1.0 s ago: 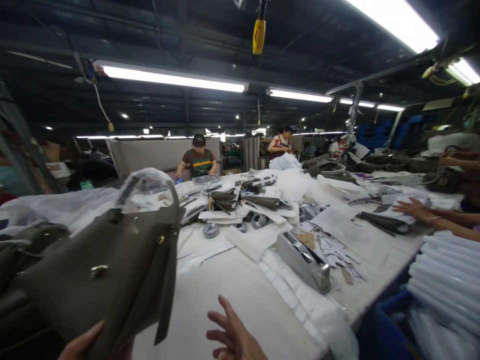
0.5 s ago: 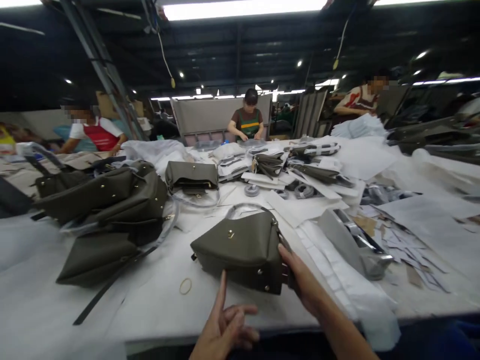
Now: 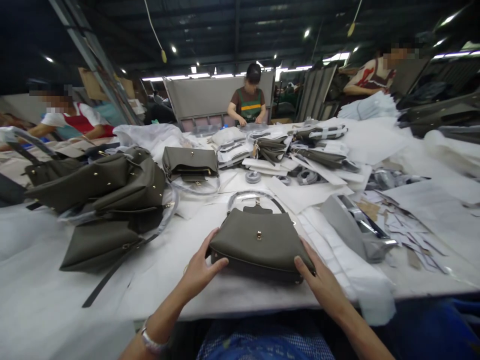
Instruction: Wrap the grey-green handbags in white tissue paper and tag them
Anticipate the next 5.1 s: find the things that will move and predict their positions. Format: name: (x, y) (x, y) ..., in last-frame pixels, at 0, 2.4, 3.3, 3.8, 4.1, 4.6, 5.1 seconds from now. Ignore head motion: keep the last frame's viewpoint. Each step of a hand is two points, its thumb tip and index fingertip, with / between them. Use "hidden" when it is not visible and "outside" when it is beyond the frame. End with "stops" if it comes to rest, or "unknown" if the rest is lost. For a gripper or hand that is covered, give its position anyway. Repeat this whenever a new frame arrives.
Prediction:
grey-green handbag: (259, 242) hidden (270, 257) (277, 263) (281, 267) (276, 271) (276, 271)
white tissue sheet: hidden (55, 337) (189, 180) (277, 236) (271, 237) (262, 237) (259, 243)
left hand: (225, 257)/(215, 230) (158, 334)/(154, 303) (177, 257)/(199, 230) (235, 278)/(252, 271) (271, 284)/(258, 264) (240, 281)/(264, 269) (234, 277)/(259, 267)

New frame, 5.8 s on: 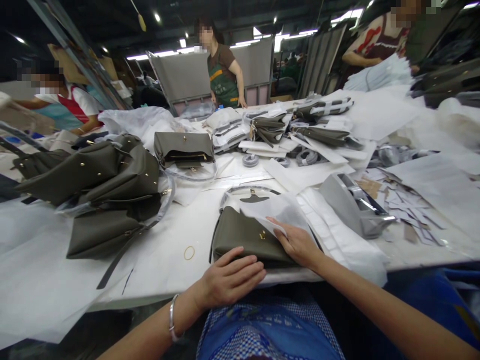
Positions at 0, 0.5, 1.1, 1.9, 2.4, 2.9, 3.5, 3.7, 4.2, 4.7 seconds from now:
grey-green handbag: (251, 238) (252, 248) (257, 235) stops
white tissue sheet: (276, 212) (264, 221) (260, 235) (260, 230) (259, 230) (259, 232) (258, 231) (258, 231) (258, 234) (255, 217)
left hand: (253, 276)/(268, 270) (254, 277)/(264, 256) (254, 278)/(260, 259) (258, 251)/(258, 229) (258, 250)/(258, 229) (256, 251)/(257, 229) (256, 253)/(257, 232) (256, 252)/(257, 231) (248, 255)/(252, 232) (247, 219)/(246, 211)
right hand: (277, 231)/(267, 219) (276, 246)/(262, 229) (267, 262)/(252, 242) (263, 267)/(255, 238) (271, 244)/(258, 236) (272, 245)/(258, 238) (273, 249)/(259, 240) (271, 247)/(260, 239) (276, 253)/(260, 236) (270, 221)/(266, 214)

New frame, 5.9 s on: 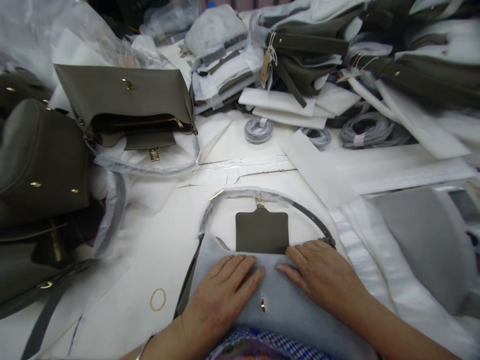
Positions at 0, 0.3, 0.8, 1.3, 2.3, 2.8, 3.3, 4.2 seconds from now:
grey-green handbag: (263, 290) (264, 291) (267, 297) (262, 317) (261, 314) (260, 304) (264, 311) (258, 315)
white tissue sheet: (266, 295) (273, 302) (279, 287) (267, 287) (242, 284) (246, 281) (265, 280) (305, 256)
folded white foam pad: (315, 170) (315, 170) (315, 170) (315, 170) (315, 170) (315, 170) (311, 166) (247, 298)
left hand: (249, 287)/(264, 269) (260, 350)/(271, 291) (260, 347)/(271, 295) (260, 352)/(268, 304) outside outside/(279, 357) (250, 351)/(277, 353) outside/(274, 350)
right hand: (279, 265)/(293, 266) (282, 264)/(291, 260) (258, 216)/(260, 210) (278, 311)/(250, 312) (263, 309)/(260, 304) (261, 308)/(261, 303) (314, 199)/(327, 168) (299, 355)/(264, 332)

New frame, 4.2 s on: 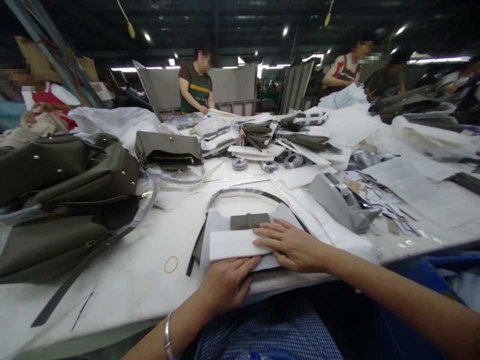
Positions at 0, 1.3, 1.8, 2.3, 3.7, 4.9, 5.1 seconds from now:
white tissue sheet: (244, 240) (244, 240) (244, 240) (244, 240) (224, 231) (221, 232) (222, 228)
folded white foam pad: (241, 244) hidden hidden (242, 239) (250, 233) stops
white foam tube: hidden hidden (449, 209) (325, 328) (274, 268) (258, 266) (229, 268)
right hand: (275, 255)/(253, 244) outside (453, 211)/(440, 200) (349, 327)/(321, 330) (314, 279)/(308, 265) (289, 263)/(277, 252) (290, 263)/(277, 252)

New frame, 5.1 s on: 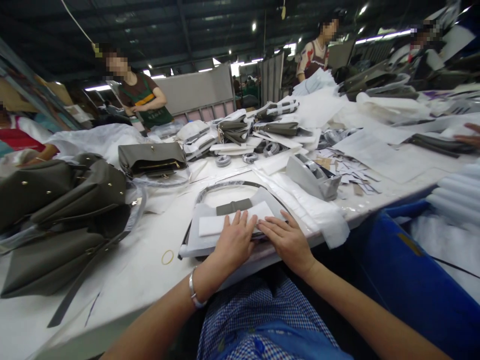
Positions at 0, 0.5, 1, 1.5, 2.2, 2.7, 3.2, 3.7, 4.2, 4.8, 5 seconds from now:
grey-green handbag: (233, 223) (235, 224) (233, 224) (225, 222) (220, 213) (218, 219) (223, 220) (228, 224) stops
folded white foam pad: (234, 219) (235, 222) (230, 223) (216, 220) (203, 215) (208, 217) (221, 216) (228, 223) stops
white foam tube: (217, 249) (184, 253) (182, 254) (195, 251) (185, 249) (187, 248) (177, 249) stops
white tissue strip: hidden hidden hidden hidden (314, 217) (274, 251) (269, 250) (273, 250) (277, 253) (270, 249) (272, 251)
left hand: (254, 240)/(255, 219) (254, 238)/(257, 220) (247, 237)/(257, 220) (232, 230)/(238, 210) (223, 222)/(222, 199) (224, 225)/(230, 202) (234, 228)/(246, 212) (245, 236)/(255, 223) stops
right hand: (266, 233)/(255, 226) (291, 233)/(289, 221) (275, 227)/(275, 217) (280, 207)/(276, 205) (286, 198)/(282, 200) (253, 234)/(251, 218) (292, 213)/(284, 214) (246, 189)/(248, 189) (248, 189)/(251, 188) (245, 179)/(245, 182) (242, 172)/(244, 175)

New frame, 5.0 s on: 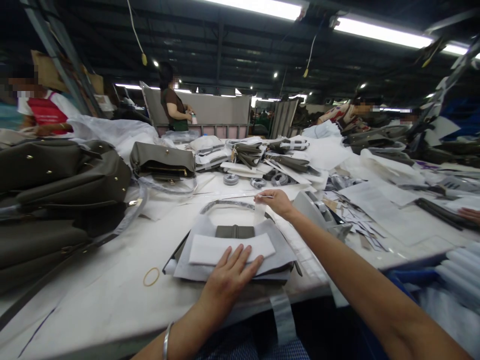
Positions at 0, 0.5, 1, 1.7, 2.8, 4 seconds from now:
white tissue strip: (279, 298) (277, 283) (279, 281) (277, 276) (278, 280) (280, 281)
left hand: (247, 270)/(261, 258) (247, 270)/(262, 257) (245, 271)/(264, 255) (257, 278)/(271, 263) (248, 278)/(271, 262) (267, 279)/(272, 258)
right hand: (255, 197)/(255, 200) (267, 211)/(261, 212) (282, 279)/(267, 268) (264, 236)/(258, 226) (289, 296)/(287, 277) (289, 301)/(278, 296)

